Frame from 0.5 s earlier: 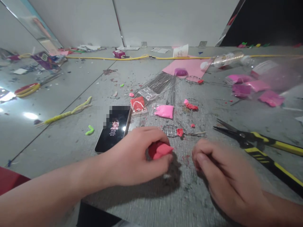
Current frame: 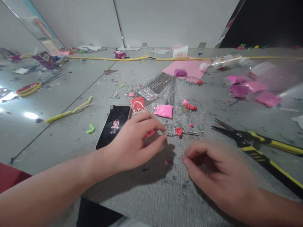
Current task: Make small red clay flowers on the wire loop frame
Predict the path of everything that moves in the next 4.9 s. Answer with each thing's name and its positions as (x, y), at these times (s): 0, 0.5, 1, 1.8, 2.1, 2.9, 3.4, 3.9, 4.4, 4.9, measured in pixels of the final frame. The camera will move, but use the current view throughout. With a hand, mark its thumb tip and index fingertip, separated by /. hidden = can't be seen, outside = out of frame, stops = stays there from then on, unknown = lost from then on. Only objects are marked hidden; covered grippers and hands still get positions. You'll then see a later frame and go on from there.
left hand: (163, 138)/(165, 134) (181, 154)/(175, 160) (183, 162)/(175, 167) (173, 167)/(172, 174) (173, 154)/(173, 161) (166, 150)/(168, 155) (178, 163)/(173, 165) (172, 169)/(168, 171) (177, 159)/(172, 164) (184, 167)/(176, 171)
right hand: (186, 157)/(186, 164) (188, 158)/(184, 159) (187, 160)/(177, 162) (172, 167)/(177, 165) (176, 160)/(179, 156) (183, 155)/(182, 157) (183, 161)/(174, 161) (180, 159)/(174, 163) (181, 158)/(179, 163) (189, 167)/(172, 163)

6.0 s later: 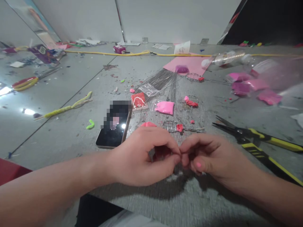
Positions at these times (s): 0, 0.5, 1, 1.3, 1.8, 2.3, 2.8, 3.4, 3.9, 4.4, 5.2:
small red clay flower: hidden (168, 157) (173, 148) (177, 142) (185, 147) (186, 144) (188, 149) (189, 153) (192, 161) (193, 167) (189, 162)
left hand: (176, 158)/(179, 163) (165, 156)/(172, 156) (165, 155)/(167, 159) (175, 143)/(177, 146) (188, 146)/(186, 149) (189, 144)/(189, 146) (190, 152)/(197, 149) (192, 158)/(194, 158) (188, 167)/(201, 165) (191, 172)/(203, 168) (191, 168)/(199, 163)
right hand: (189, 167)/(182, 153) (193, 156)/(185, 148) (193, 154)/(186, 150) (194, 144)/(191, 146) (180, 154)/(186, 154) (180, 145)/(180, 153) (181, 148)/(183, 159) (184, 150)/(187, 161) (186, 158)/(191, 172) (188, 164)/(193, 177) (189, 159)/(206, 175)

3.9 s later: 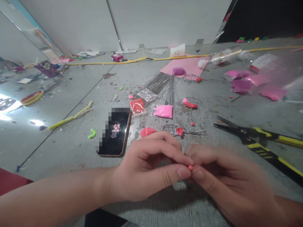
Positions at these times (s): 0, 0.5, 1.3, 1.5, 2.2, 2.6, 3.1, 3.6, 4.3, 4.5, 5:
red clay lump: (148, 132) (148, 132) (148, 132) (148, 132) (150, 134) (151, 134) (169, 157) (160, 146) (154, 139) (152, 138) (148, 134)
small red clay flower: (191, 168) (192, 175) (189, 169) (189, 171) (169, 162) stops
left hand: (187, 176)/(197, 174) (190, 181)/(199, 178) (189, 177)/(195, 172) (190, 181)/(190, 173) (161, 153)/(171, 155) (148, 138)/(154, 135) (169, 166)/(180, 156) (170, 153)/(169, 146) (166, 144)/(169, 145) (170, 147)/(169, 150) (186, 168)/(177, 172)
right hand: (183, 167)/(190, 180) (185, 173)/(192, 186) (186, 168)/(207, 183) (186, 169)/(208, 186) (189, 143)/(199, 160) (186, 148)/(201, 165) (185, 161)/(182, 161) (193, 152)/(198, 170) (186, 155)/(177, 154) (187, 159)/(176, 158) (184, 167)/(175, 166)

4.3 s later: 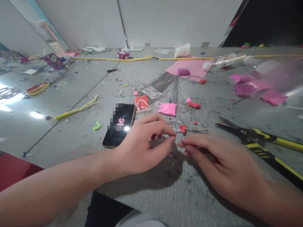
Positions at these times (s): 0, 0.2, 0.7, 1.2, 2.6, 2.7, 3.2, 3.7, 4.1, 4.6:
red clay lump: (159, 133) (158, 131) (154, 127) stops
left hand: (171, 137)/(174, 138) (175, 140)/(173, 143) (190, 159)/(181, 162) (181, 159)/(176, 160) (184, 151)/(173, 157) (187, 154)/(175, 160) (182, 149)/(178, 158) (180, 162)/(171, 164) (176, 146)/(170, 154) (174, 140)/(169, 148)
right hand: (190, 148)/(181, 147) (191, 152)/(181, 150) (188, 157)/(180, 156) (186, 152)/(177, 155) (185, 148)/(183, 155) (186, 151)/(179, 153) (192, 156)/(176, 143) unknown

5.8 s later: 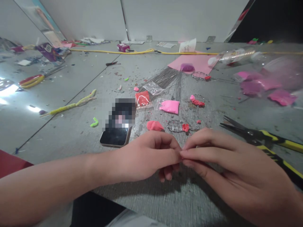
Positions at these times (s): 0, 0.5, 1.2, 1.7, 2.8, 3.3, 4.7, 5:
small red clay flower: hidden hidden hidden hidden (198, 155) (201, 157) (207, 170) (206, 177)
left hand: (189, 157)/(180, 164) (184, 165)/(174, 169) (169, 157)/(174, 157) (173, 155)/(177, 161) (203, 157)/(200, 156) (205, 160)/(203, 158) (208, 178)/(218, 170) (210, 190)/(221, 178)
right hand: (189, 157)/(180, 162) (177, 161)/(182, 160) (202, 150)/(195, 152) (218, 139)/(200, 154) (199, 163)/(192, 171) (204, 166)/(210, 188) unknown

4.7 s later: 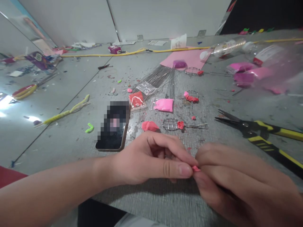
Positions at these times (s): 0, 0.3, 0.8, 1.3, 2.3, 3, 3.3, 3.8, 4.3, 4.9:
small red clay flower: (196, 168) (197, 176) (195, 188) (195, 191) (195, 190) hidden hidden hidden hidden (157, 145)
left hand: (197, 177)/(205, 168) (199, 190)/(209, 177) (195, 195)/(212, 192) (190, 225)/(221, 197) (200, 211)/(216, 198) (152, 139)/(168, 143) (151, 125)/(159, 129) (160, 139)/(169, 142) (155, 139)/(162, 145) (156, 130)/(154, 122)

